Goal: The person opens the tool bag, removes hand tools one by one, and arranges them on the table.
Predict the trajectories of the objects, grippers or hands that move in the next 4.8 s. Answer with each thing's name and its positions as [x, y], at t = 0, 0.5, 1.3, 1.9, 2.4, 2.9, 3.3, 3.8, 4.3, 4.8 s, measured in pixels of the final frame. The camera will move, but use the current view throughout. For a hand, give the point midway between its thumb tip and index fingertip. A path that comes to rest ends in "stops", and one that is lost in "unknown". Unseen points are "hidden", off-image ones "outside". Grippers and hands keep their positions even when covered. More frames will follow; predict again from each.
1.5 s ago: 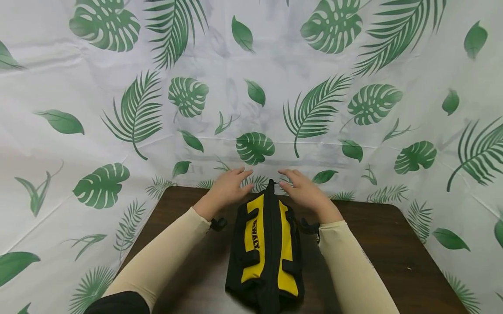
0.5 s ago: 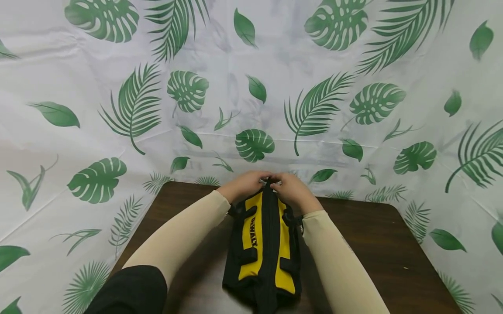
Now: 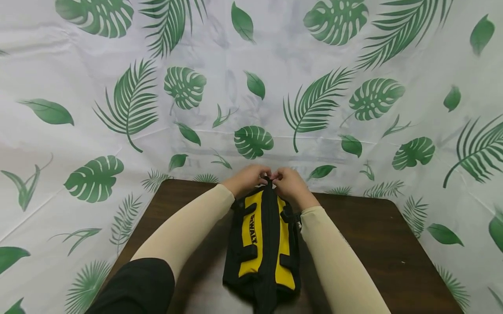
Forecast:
left hand: [272, 181] [268, 179] [267, 178] [265, 176] [268, 176] [272, 203] [255, 210] [242, 208] [240, 208] [225, 204]
right hand: [275, 181] [273, 193] [273, 242] [273, 298] [268, 286] [270, 255] [282, 233] [297, 216] [302, 215] [317, 214]

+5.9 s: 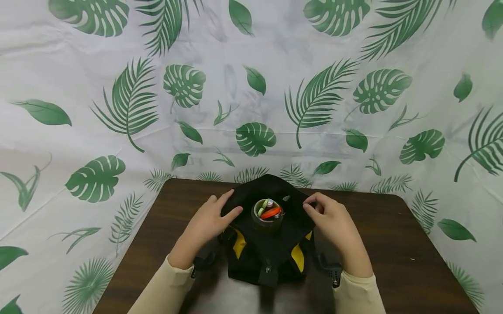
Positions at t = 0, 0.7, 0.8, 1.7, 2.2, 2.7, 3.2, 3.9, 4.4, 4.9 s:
light green scissors: [263, 208] [263, 208] [263, 208] [260, 210] [264, 211] [274, 205] [286, 201] [315, 197] [337, 201] [335, 212]
left hand: [239, 198] [239, 206] [239, 206] [240, 207] [240, 209] stops
right hand: [305, 205] [272, 189] [268, 190] [264, 203] [268, 204] [278, 199] [293, 197] [330, 196] [350, 197] [348, 211]

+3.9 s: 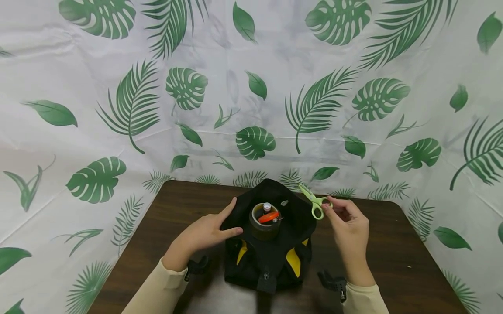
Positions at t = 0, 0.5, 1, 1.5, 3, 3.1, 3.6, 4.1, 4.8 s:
light green scissors: [314, 201] [335, 206] [333, 217] [328, 218] stops
right hand: [328, 200] [348, 202] [346, 216] [338, 221] [340, 219] [345, 218] [349, 214] [337, 205] [291, 197]

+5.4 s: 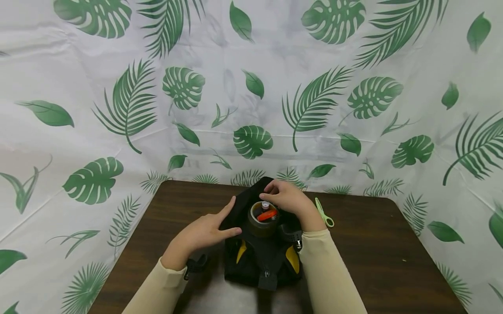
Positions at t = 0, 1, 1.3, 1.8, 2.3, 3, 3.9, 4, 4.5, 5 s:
blue and white glue stick: [266, 206] [264, 208] [263, 207] [260, 206] [262, 201] [267, 202] [286, 193] [290, 192] [305, 195] [328, 202]
right hand: [265, 195] [260, 204] [262, 205] [262, 208] [264, 201] [271, 196] [289, 189] [294, 189] [310, 193] [335, 199]

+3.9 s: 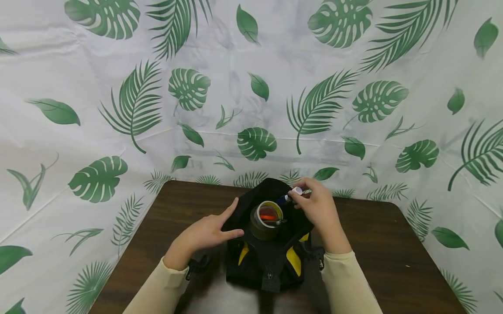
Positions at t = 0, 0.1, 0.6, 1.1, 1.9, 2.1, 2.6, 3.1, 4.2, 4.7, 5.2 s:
blue and white glue stick: [290, 195] [294, 195] [309, 198] [332, 205] [349, 215] [348, 217] [345, 219] [343, 219] stops
right hand: [293, 191] [298, 192] [313, 195] [339, 202] [353, 216] [353, 220] [349, 226] [346, 226] [359, 218] [356, 215] [319, 207]

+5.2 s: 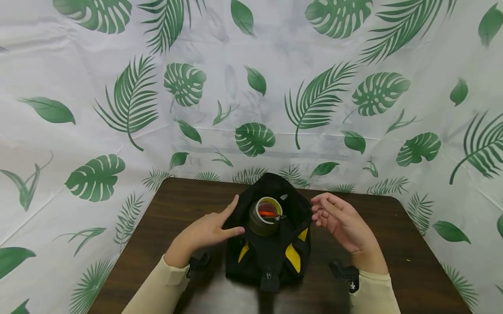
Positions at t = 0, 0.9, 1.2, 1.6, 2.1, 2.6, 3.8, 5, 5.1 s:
black and silver utility knife: [277, 218] hidden hidden [274, 216] [273, 217] [272, 208] [335, 203] [371, 220] [370, 219]
right hand: [317, 203] [262, 201] [265, 208] [274, 213] [276, 220] [274, 204] [343, 178] [375, 208] [375, 207]

